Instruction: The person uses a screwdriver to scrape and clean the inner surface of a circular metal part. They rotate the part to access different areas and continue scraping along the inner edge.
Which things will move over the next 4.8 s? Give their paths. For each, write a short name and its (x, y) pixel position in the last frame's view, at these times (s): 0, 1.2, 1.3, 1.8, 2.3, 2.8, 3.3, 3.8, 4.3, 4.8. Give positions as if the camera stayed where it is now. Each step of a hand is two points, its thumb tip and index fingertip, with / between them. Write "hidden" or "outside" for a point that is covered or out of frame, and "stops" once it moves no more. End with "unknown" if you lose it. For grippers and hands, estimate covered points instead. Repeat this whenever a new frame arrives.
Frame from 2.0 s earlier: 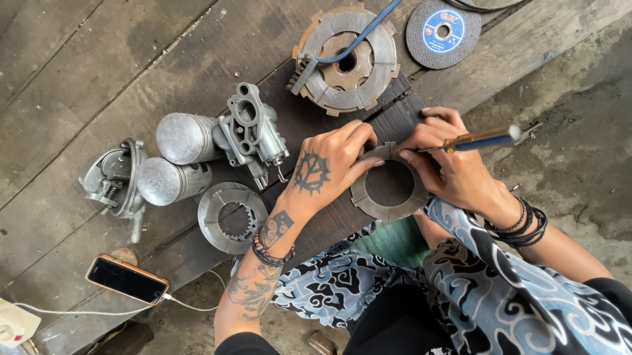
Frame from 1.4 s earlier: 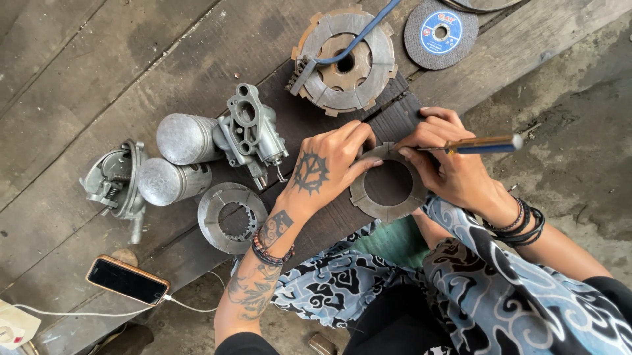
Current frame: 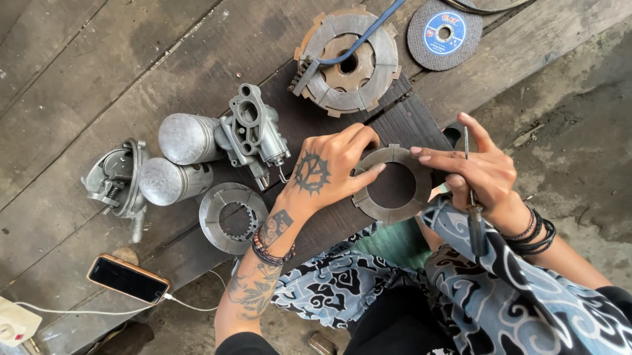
screwdriver with blue and amber handle: (472, 200) (505, 183) (502, 185) (520, 138) (451, 187) (458, 151) (452, 157) (445, 151) (446, 156) (447, 159)
left hand: (379, 164)/(375, 146) (385, 167)/(389, 151) (391, 172)/(399, 156) (366, 150)/(367, 150) (365, 163)/(363, 151) (367, 167)/(363, 151) (370, 168)/(364, 152) (370, 164)/(367, 147) stops
right hand: (457, 181)/(422, 157) (510, 151)/(469, 142) (487, 138)/(475, 126) (470, 105)/(459, 86) (405, 169)/(397, 160) (406, 153)/(401, 152) (395, 156)/(404, 156) (393, 150)/(407, 153) (394, 153)/(408, 156) (395, 158)/(409, 161)

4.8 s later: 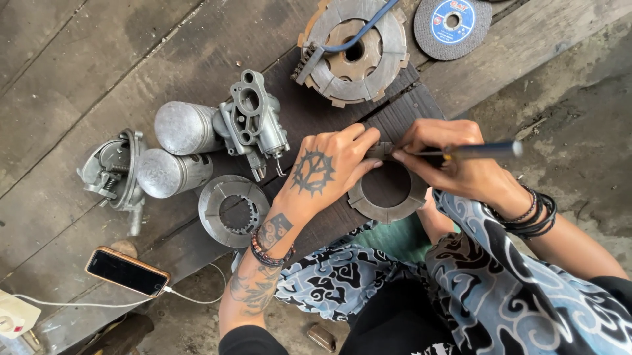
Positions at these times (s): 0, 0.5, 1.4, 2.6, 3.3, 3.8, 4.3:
screwdriver with blue and amber handle: (452, 154) (451, 158) (448, 149) (452, 148) (458, 143) (458, 151) (453, 180)
right hand: (398, 152)/(413, 156) (398, 154)/(412, 160) (399, 147)/(412, 151) (399, 153)/(412, 156) (402, 142)/(413, 143) (401, 144)/(415, 149) (394, 154)/(411, 158)

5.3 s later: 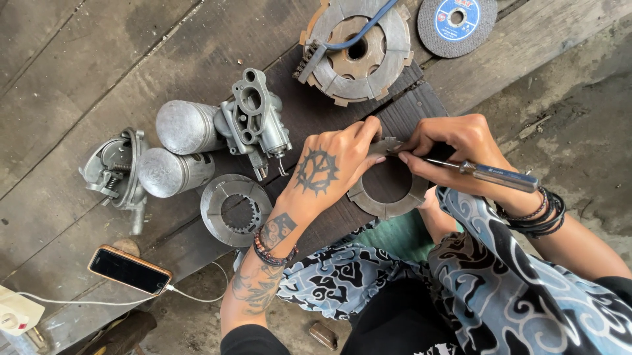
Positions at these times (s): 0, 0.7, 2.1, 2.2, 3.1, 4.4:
screwdriver with blue and amber handle: (464, 168) (465, 159) (477, 157) (478, 157) (479, 157) (466, 161)
left hand: (376, 156)/(373, 128) (376, 157)/(374, 127) (384, 150)/(382, 138) (388, 147)/(385, 142) (385, 143)/(381, 149) (371, 151)/(374, 132)
right hand: (405, 153)/(424, 161) (406, 145)/(424, 151) (413, 149)/(429, 156) (412, 150)/(429, 155) (411, 153)/(427, 157) (410, 150)/(407, 148)

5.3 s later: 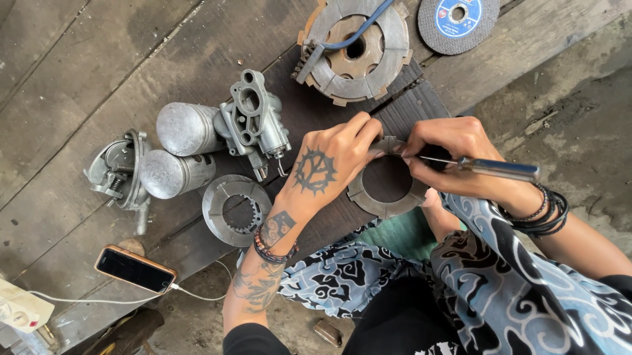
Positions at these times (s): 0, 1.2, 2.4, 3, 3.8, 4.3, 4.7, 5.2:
right hand: (410, 154)/(408, 157) (405, 149)/(408, 153) (406, 151)/(406, 151) (410, 144)/(411, 145) (408, 146)/(411, 148) (408, 155)/(406, 159) (410, 155)/(406, 160) (411, 151)/(409, 145)

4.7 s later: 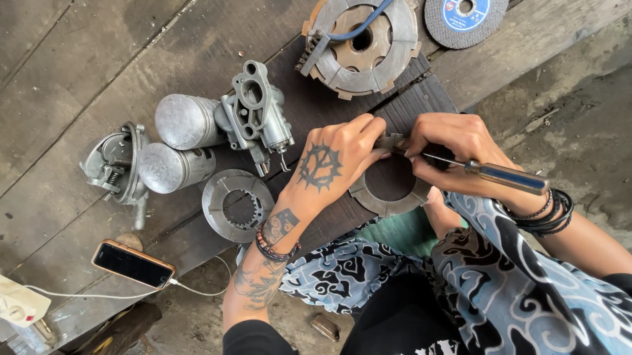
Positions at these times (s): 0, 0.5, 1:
right hand: (414, 151)/(411, 157) (416, 147)/(414, 141) (415, 142)/(411, 140)

